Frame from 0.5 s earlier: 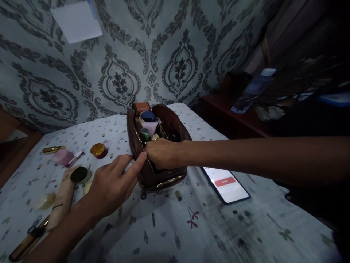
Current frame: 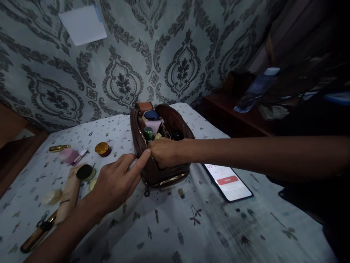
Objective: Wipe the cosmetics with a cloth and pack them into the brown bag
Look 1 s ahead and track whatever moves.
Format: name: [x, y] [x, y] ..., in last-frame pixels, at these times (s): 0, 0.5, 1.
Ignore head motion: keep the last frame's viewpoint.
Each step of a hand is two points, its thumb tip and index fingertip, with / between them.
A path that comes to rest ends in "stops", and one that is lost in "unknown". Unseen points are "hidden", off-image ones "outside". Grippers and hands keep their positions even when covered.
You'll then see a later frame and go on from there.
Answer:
right hand: [158, 162]/[153, 160] [153, 163]/[153, 165] [158, 163]/[160, 165]

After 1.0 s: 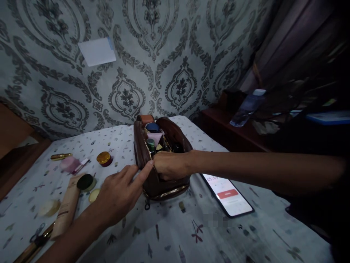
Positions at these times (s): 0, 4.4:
slim gold cosmetic tube: [61, 156] [50, 159]
brown leather cosmetic bag: [162, 159] [168, 155]
left hand: [138, 178]/[152, 161] [54, 162]/[51, 158]

